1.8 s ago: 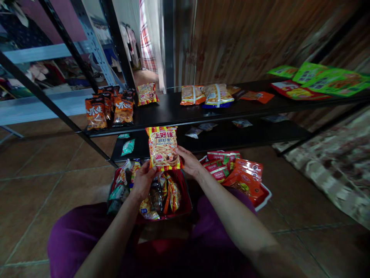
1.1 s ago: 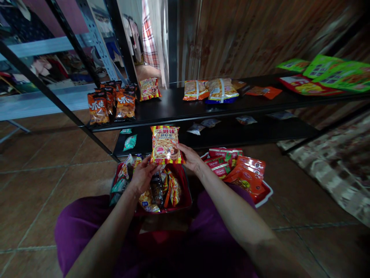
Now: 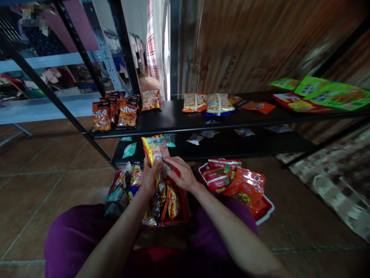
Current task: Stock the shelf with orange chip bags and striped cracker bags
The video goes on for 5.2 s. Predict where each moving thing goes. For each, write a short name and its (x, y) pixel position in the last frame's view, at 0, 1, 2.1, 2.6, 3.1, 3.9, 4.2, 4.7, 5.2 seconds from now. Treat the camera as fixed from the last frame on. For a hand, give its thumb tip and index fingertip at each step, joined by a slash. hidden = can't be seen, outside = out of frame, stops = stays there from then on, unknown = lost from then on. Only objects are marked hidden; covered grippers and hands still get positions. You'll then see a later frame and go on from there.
yellow-red striped cracker bag: (157, 153) (151, 165) (149, 161) (152, 160) (164, 155) (166, 152) (168, 142) (155, 100) (152, 101)
left hand: (160, 159)/(154, 152) (140, 153)/(142, 151) (132, 152)/(138, 150) (139, 150)/(140, 150) (166, 146)/(161, 143) (158, 170)/(155, 165) (158, 158)/(157, 154) (149, 113)/(148, 108) (146, 115)/(148, 110)
right hand: (167, 173)/(163, 160) (164, 167)/(161, 160) (169, 163)/(167, 156) (156, 182)/(159, 157) (161, 175)/(165, 153) (173, 160)/(170, 153) (175, 149)/(177, 139) (160, 102)/(165, 96) (157, 104)/(160, 99)

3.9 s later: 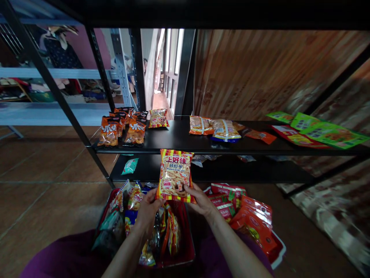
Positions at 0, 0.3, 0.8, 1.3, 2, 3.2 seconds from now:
yellow-red striped cracker bag: (175, 175) (178, 165) (166, 120) (161, 120) stops
left hand: (167, 198)/(163, 189) (167, 182)/(165, 177) (158, 132)/(158, 127) (154, 132)/(156, 127) (157, 134)/(156, 129) (159, 134)/(157, 128)
right hand: (183, 186)/(178, 177) (185, 174)/(186, 162) (170, 122)/(174, 117) (166, 122)/(168, 118) (166, 126)/(166, 119) (168, 128)/(166, 122)

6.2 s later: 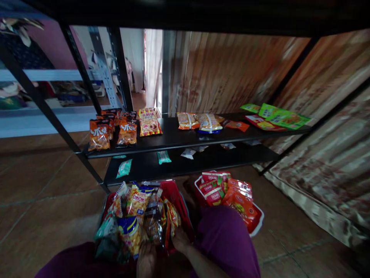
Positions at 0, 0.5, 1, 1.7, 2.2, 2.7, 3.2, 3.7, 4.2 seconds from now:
yellow-red striped cracker bag: (172, 217) (169, 208) (153, 206) (155, 228) (153, 228) (157, 212) (159, 206) (148, 197) (152, 193)
left hand: (150, 252)/(157, 247) (162, 230)/(161, 225) (157, 218)/(154, 216) (151, 246)/(150, 228) (145, 215)/(145, 208) (146, 211)/(148, 206) (154, 223)/(153, 208) (147, 206)/(145, 199) (150, 201)/(150, 195)

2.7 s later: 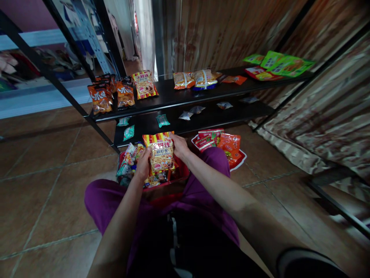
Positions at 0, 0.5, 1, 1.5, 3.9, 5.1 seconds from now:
yellow-red striped cracker bag: (160, 151) (162, 150) (153, 145) (155, 142) (154, 143) (157, 153)
left hand: (151, 147)/(153, 147) (158, 156)/(157, 150) (152, 149)/(150, 145) (154, 145)/(153, 143) (142, 140)/(144, 141) unknown
right hand: (167, 132)/(169, 137) (170, 130)/(167, 137) (166, 148)/(168, 147) (161, 156)/(164, 152) (165, 161)/(157, 159) (162, 141)/(161, 142)

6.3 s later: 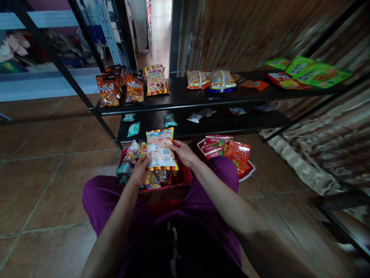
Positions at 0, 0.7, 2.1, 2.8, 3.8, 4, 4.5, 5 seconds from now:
yellow-red striped cracker bag: (161, 149) (156, 144) (172, 99) (161, 89) (162, 90) stops
left hand: (152, 155)/(153, 154) (155, 150)/(154, 146) (168, 105)/(163, 99) (157, 91)/(150, 84) (159, 85)/(147, 82) (158, 83)/(146, 84) unknown
right hand: (167, 145)/(168, 141) (159, 168)/(158, 147) (179, 107)/(181, 100) (168, 93)/(168, 90) (168, 74)/(167, 74) (167, 75)/(166, 76) (166, 79)/(164, 81) (170, 71)/(165, 74)

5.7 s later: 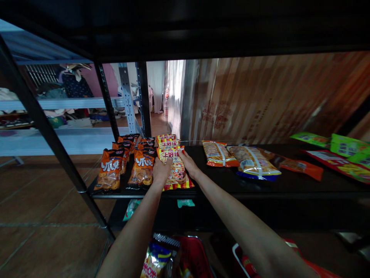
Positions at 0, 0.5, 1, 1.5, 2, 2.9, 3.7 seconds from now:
left hand: (169, 158)/(162, 159) (170, 160)/(155, 156) (174, 178)/(161, 165) (170, 177)/(161, 163) (171, 181)/(163, 167) outside (138, 163)/(131, 156)
right hand: (179, 151)/(176, 150) (179, 151)/(176, 151) (184, 157)/(184, 154) (182, 164)/(181, 158) (182, 164)/(183, 158) outside (146, 163)/(154, 157)

